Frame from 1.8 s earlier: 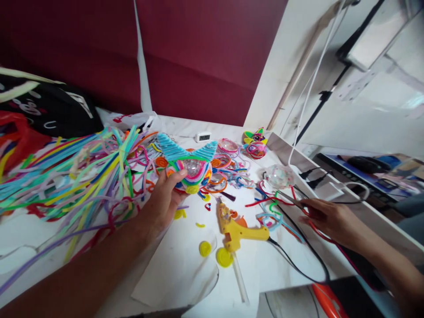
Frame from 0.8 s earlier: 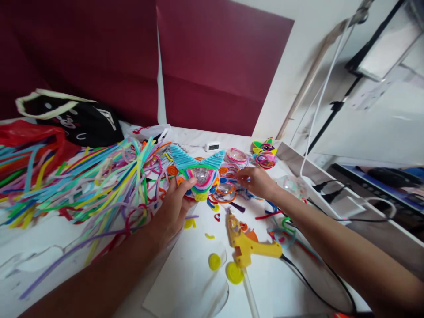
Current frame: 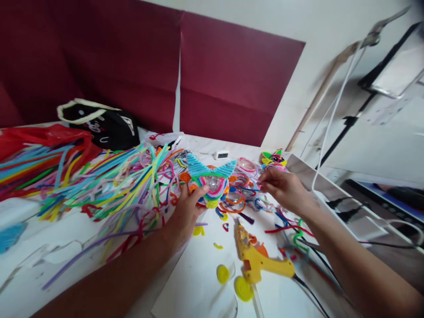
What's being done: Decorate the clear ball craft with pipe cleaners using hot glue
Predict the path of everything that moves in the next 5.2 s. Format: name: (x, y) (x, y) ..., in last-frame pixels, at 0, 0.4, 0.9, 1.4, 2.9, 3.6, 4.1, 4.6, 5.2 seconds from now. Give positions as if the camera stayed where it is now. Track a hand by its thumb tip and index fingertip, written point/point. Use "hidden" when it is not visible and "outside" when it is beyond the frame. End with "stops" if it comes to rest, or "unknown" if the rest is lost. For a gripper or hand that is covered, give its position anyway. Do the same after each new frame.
clear ball craft with colorful pipe cleaners: (213, 182) (215, 186) (219, 189) stops
red-handled scissors: hidden (350, 263) (350, 263) (350, 263) (350, 263) (346, 254) (344, 257) (348, 260) (347, 277)
short lilac pipe cleaner: (254, 182) (249, 193) (228, 196) (228, 189) (231, 244) stops
right hand: (264, 184)/(260, 184) (261, 201)/(255, 196) (251, 201)/(240, 199) (236, 194)/(231, 194) (270, 237)/(257, 230) (349, 265)/(334, 248) (346, 264)/(337, 254) (347, 267)/(348, 253) (341, 271)/(332, 255)

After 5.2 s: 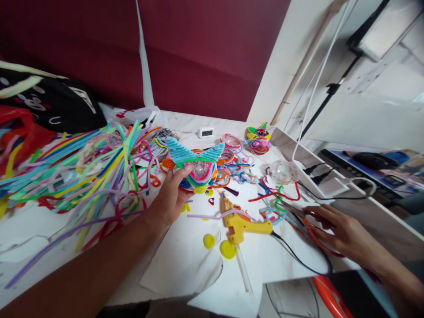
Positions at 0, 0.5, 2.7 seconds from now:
yellow hot glue gun: (240, 225) (240, 225) (268, 201)
red-handled scissors: (311, 228) (315, 214) (320, 235)
right hand: (308, 224)/(301, 213) (316, 217)/(309, 212) (278, 201)/(266, 206)

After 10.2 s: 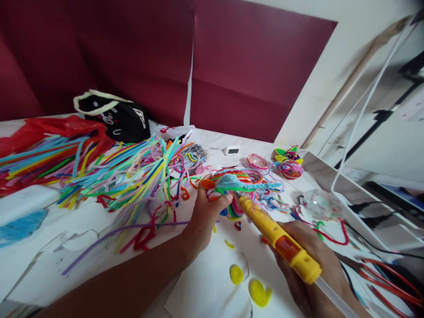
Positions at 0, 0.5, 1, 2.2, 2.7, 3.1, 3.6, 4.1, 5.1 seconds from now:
yellow hot glue gun: (281, 239) (286, 239) (292, 238) (267, 250) (272, 265) (274, 272) stops
red pipe cleaner: (329, 238) (329, 238) (329, 238) (329, 238) (329, 238) (329, 238) (302, 229) (299, 201) (245, 196)
left hand: (232, 194)/(216, 189) (232, 194)/(218, 183) (231, 193)/(219, 181) (229, 188)/(222, 186) (228, 186)/(219, 186) (228, 185)/(221, 184) (227, 185)/(219, 183) (230, 191)/(219, 184) (233, 193)/(217, 180)
right hand: (277, 243)/(272, 239) (279, 247)/(277, 232) (285, 246)/(284, 230) (291, 255)/(275, 234) (287, 266)/(270, 249) (324, 234)/(313, 230) (303, 227)/(294, 231) (297, 206)/(291, 205) (251, 197)/(249, 201)

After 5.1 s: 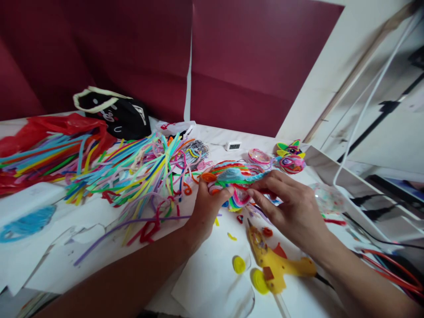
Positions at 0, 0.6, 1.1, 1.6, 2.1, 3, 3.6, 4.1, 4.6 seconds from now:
red pipe cleaner: (248, 187) (246, 186) (246, 185) (246, 188) (248, 189) (264, 186) (269, 191) (271, 201) (279, 208)
right hand: (252, 190)/(251, 195) (248, 187)/(248, 192) (247, 185)/(249, 193) (246, 185)/(246, 192) (249, 190)/(245, 190) (260, 187)/(256, 196) (260, 189)/(259, 198) (254, 186)/(261, 194) (250, 185)/(262, 192)

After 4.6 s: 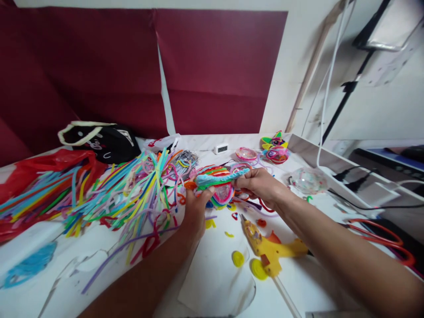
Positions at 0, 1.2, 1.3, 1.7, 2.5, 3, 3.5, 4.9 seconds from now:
clear ball craft with colorful pipe cleaners: (222, 185) (216, 184) (215, 183) (213, 181) (210, 183) (213, 183) (216, 183) (218, 183)
red pipe cleaner: (250, 200) (247, 198) (247, 197) (244, 196) (242, 200) (246, 203) (254, 211) (255, 210)
left hand: (214, 186)/(204, 178) (209, 183)/(201, 179) (209, 183)/(200, 179) (204, 181)/(198, 178) (204, 184)/(195, 177) (206, 185)/(195, 178) (211, 189)/(198, 178) unknown
right hand: (233, 184)/(245, 188) (221, 173)/(229, 182) (220, 173)/(228, 182) (218, 172)/(222, 180) (219, 181)/(225, 182) (223, 183)/(229, 185) (228, 186)/(239, 193) (232, 187)/(241, 193)

